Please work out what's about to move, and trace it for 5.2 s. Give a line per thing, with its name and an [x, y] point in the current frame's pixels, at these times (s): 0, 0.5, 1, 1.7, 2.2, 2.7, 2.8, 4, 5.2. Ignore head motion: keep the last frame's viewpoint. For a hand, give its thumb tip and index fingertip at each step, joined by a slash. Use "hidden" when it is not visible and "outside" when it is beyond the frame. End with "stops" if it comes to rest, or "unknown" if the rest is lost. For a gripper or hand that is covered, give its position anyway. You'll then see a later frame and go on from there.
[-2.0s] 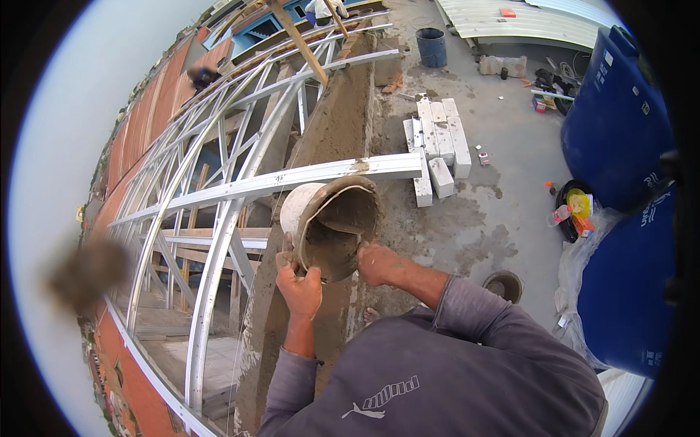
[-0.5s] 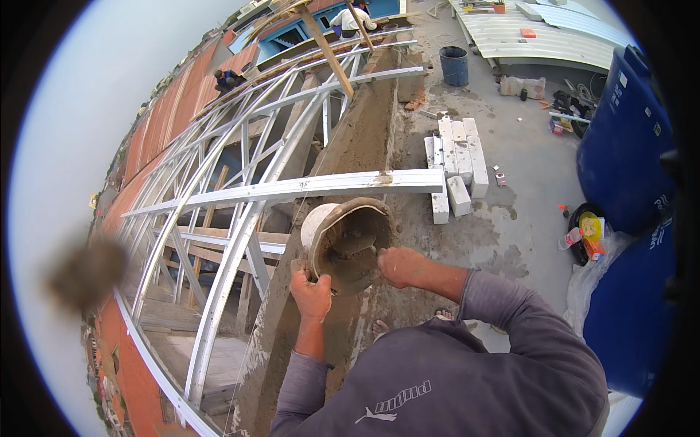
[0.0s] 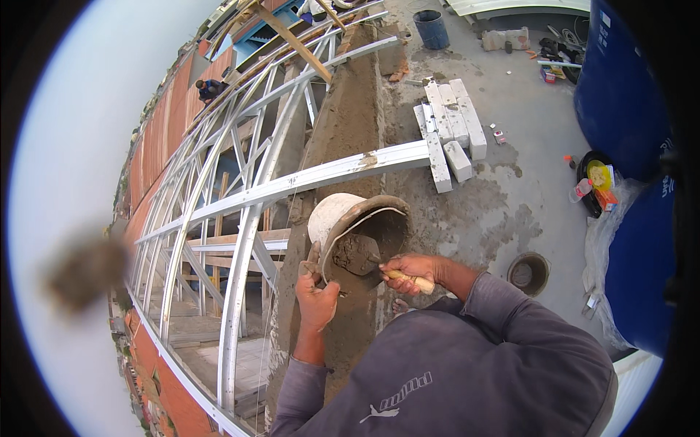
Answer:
white mortar-stained bucket with wire handle: [357, 237] [346, 239] [379, 250] [354, 323] [357, 319] [370, 313] [371, 313] [376, 306] [373, 315]
trowel with wooden handle: [374, 265] [395, 291] [412, 282] [320, 231] [323, 226] [344, 224] [346, 226] [277, 240] [352, 233]
left hand: [334, 283]/[321, 248] [339, 281]/[316, 260] [369, 292]/[351, 261] [343, 331]/[339, 329] [342, 339]/[340, 335] [356, 334]/[355, 334] [357, 334]/[355, 334] [370, 319]/[365, 320] [362, 339]/[358, 338]
right hand: [382, 267]/[390, 279] [388, 281]/[400, 291] [411, 281]/[418, 290] [301, 236]/[306, 237] [318, 242]/[322, 242] [347, 243]/[351, 249] [351, 237]/[354, 245] [277, 247]/[278, 250] [360, 248]/[366, 255]

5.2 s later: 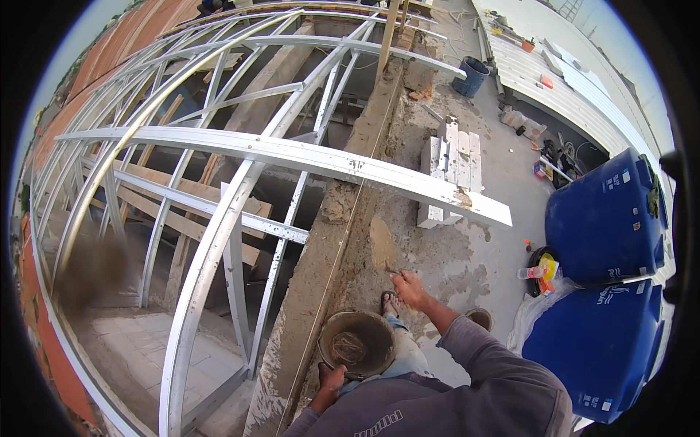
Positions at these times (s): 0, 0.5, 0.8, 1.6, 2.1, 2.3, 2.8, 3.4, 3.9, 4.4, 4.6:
white mortar-stained bucket with wire handle: [357, 344] [348, 351] [367, 336] [481, 254] [517, 213] [513, 181] [481, 160] [487, 141] [472, 102] [466, 67] [469, 65]
trowel with wooden handle: [385, 256] [350, 234] [388, 278] [531, 280] [543, 271] [542, 284] [561, 200] [563, 135] [547, 120] [533, 108] [529, 98]
left hand: [344, 369]/[332, 365] [336, 381]/[324, 374] [350, 357]/[338, 351] [470, 263]/[457, 258] [510, 219]/[501, 218] [508, 187]/[499, 188] [483, 163]/[475, 165] [494, 155]/[488, 152] [481, 113]/[472, 109] [467, 67]/[462, 70] [468, 63]/[465, 67]
right hand: [392, 278]/[395, 286] [359, 258]/[360, 264] [402, 296]/[406, 295] [523, 308]/[523, 309] [536, 287]/[536, 291] [537, 281]/[536, 286] [544, 232]/[544, 234] [560, 143]/[562, 145] [542, 138]/[544, 140] [532, 114]/[533, 116] [530, 104]/[531, 105]

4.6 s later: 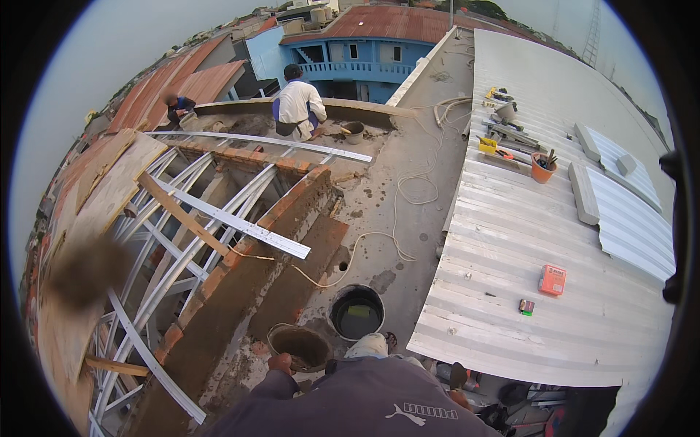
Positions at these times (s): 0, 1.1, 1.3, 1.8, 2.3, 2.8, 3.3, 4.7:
white mortar-stained bucket with wire handle: [299, 347] [323, 235] [320, 222] [343, 214] [345, 205] [334, 224] [344, 215] [321, 125]
trowel with wooden handle: [457, 378] [467, 269] [454, 210] [461, 240] [457, 252] [455, 206] [450, 174] [340, 75]
left hand: [285, 353]/[285, 354] [311, 241]/[308, 244] [309, 230]/[308, 234] [329, 214]/[327, 218] [333, 208]/[328, 215] [326, 232]/[327, 235] [342, 219]/[341, 221] [321, 128]/[322, 131]
right hand: [444, 397]/[447, 398] [458, 281]/[459, 283] [452, 223]/[456, 225] [459, 250]/[463, 254] [452, 262]/[455, 265] [454, 218]/[458, 218] [453, 184]/[457, 184] [353, 76]/[356, 80]

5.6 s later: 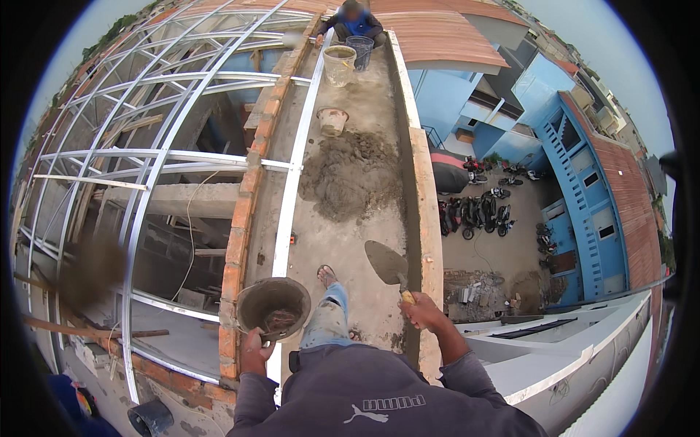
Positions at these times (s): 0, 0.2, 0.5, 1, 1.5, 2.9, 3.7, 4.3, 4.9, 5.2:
white mortar-stained bucket with wire handle: [275, 308] [287, 273] [293, 219] [317, 177] [323, 190] [340, 184] [336, 181] [336, 180] [336, 184] [339, 185]
trowel with wooden handle: [392, 270] [385, 243] [410, 209] [403, 160] [385, 169] [364, 167] [349, 142] [347, 173] [342, 181] [361, 146]
left hand: [260, 332]/[261, 329] [276, 296]/[277, 292] [281, 236]/[285, 235] [306, 191]/[300, 189] [317, 200]/[311, 201] [339, 186]/[330, 194] [329, 183]/[326, 189] [329, 184]/[327, 187] [334, 189]/[331, 192] [335, 190]/[330, 194]
right hand: [401, 306]/[407, 309] [396, 270]/[404, 274] [421, 232]/[428, 237] [417, 170]/[423, 174] [399, 172]/[402, 172] [371, 168]/[372, 168] [362, 146]/[364, 145] [365, 175]/[365, 174] [356, 180]/[353, 181] [375, 150]/[376, 150]

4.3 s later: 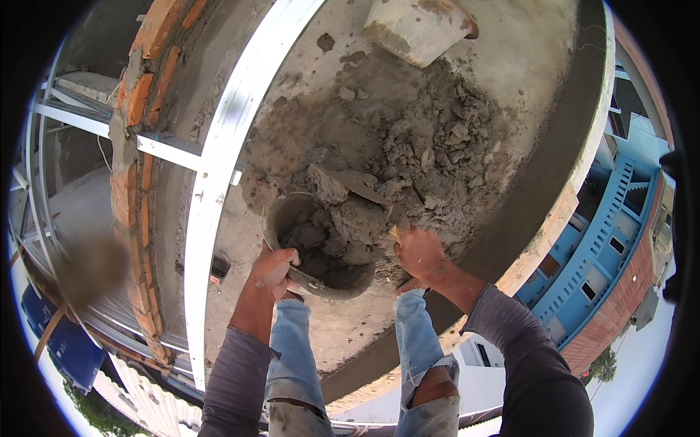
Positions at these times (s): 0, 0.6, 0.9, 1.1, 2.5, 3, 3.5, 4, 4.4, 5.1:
white mortar-stained bucket with wire handle: [319, 246] [317, 246] [324, 249] [323, 249] [297, 285] [278, 290] [272, 294] stops
trowel with wooden handle: [370, 197] [333, 254] [451, 131] [424, 125] [326, 296] outside [358, 155] [443, 251] [430, 253] [474, 225]
white mortar-stained bucket with wire handle: [421, 29] [421, 29] [421, 29] [421, 29] [421, 29] [415, 18] [374, 83] [362, 97] [385, 121] [369, 130]
left hand: [294, 256]/[292, 249] [303, 269]/[298, 260] [306, 269]/[298, 255] [306, 270]/[294, 253] [268, 314]/[261, 292] [254, 316]/[246, 299] [275, 205]/[266, 187] [312, 85]/[298, 52] [363, 142]/[383, 90] [334, 164]/[362, 107]
right hand: [400, 246]/[405, 232] [364, 280]/[360, 267] [472, 179]/[474, 174] [446, 165]/[453, 157] [356, 338]/[362, 326] [461, 43]/[467, 27] [386, 202]/[392, 190] [442, 269]/[444, 264] [429, 267]/[442, 259] [461, 260]/[466, 257]

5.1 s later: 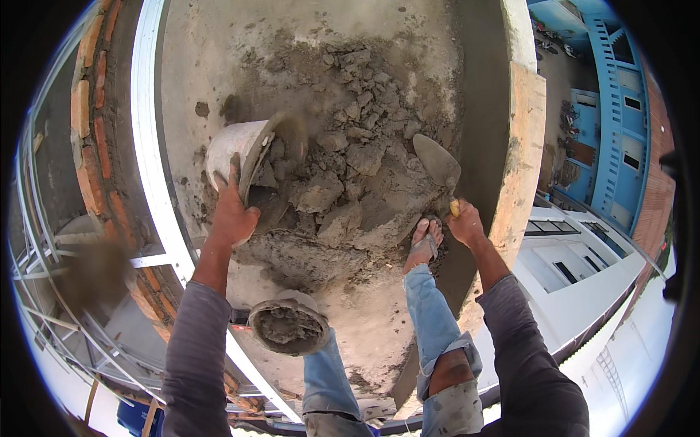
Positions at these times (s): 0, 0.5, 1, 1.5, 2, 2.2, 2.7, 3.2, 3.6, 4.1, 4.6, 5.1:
white mortar-stained bucket with wire handle: [289, 323] [289, 323] [289, 323] [289, 323] [289, 323] [289, 323] [289, 323] [289, 323] [289, 323] [289, 323] [289, 323] [269, 403]
trowel with wooden handle: [441, 172] [387, 186] [306, 186] [397, 213] [313, 212] [296, 214] [267, 215] [298, 101] [292, 179] [237, 191] [242, 180] [264, 317]
white mortar-stained bucket with wire handle: [256, 164] [256, 158] [251, 159] [245, 166] [243, 167] [244, 168] [275, 183] [287, 178] [285, 176] [278, 177] [286, 170] [334, 281]
left hand: [248, 208]/[235, 152] [260, 208]/[242, 154] [276, 197]/[239, 155] [255, 198]/[235, 169] [259, 201]/[236, 170] [260, 202]/[236, 171] [246, 226]/[244, 213] [268, 239]/[249, 232] [270, 234]/[265, 229] [303, 309]/[293, 298] [283, 339]/[269, 338] [275, 425]/[282, 418]
right hand: [444, 216]/[450, 210] [396, 225]/[401, 222] [307, 242]/[319, 232] [387, 254]/[391, 253] [299, 263]/[307, 259] [279, 264]/[286, 263] [273, 268]/[284, 256] [313, 167]/[327, 151] [340, 235]/[349, 222] [272, 228]/[266, 209] [295, 222]/[295, 216] [299, 326]/[306, 329]

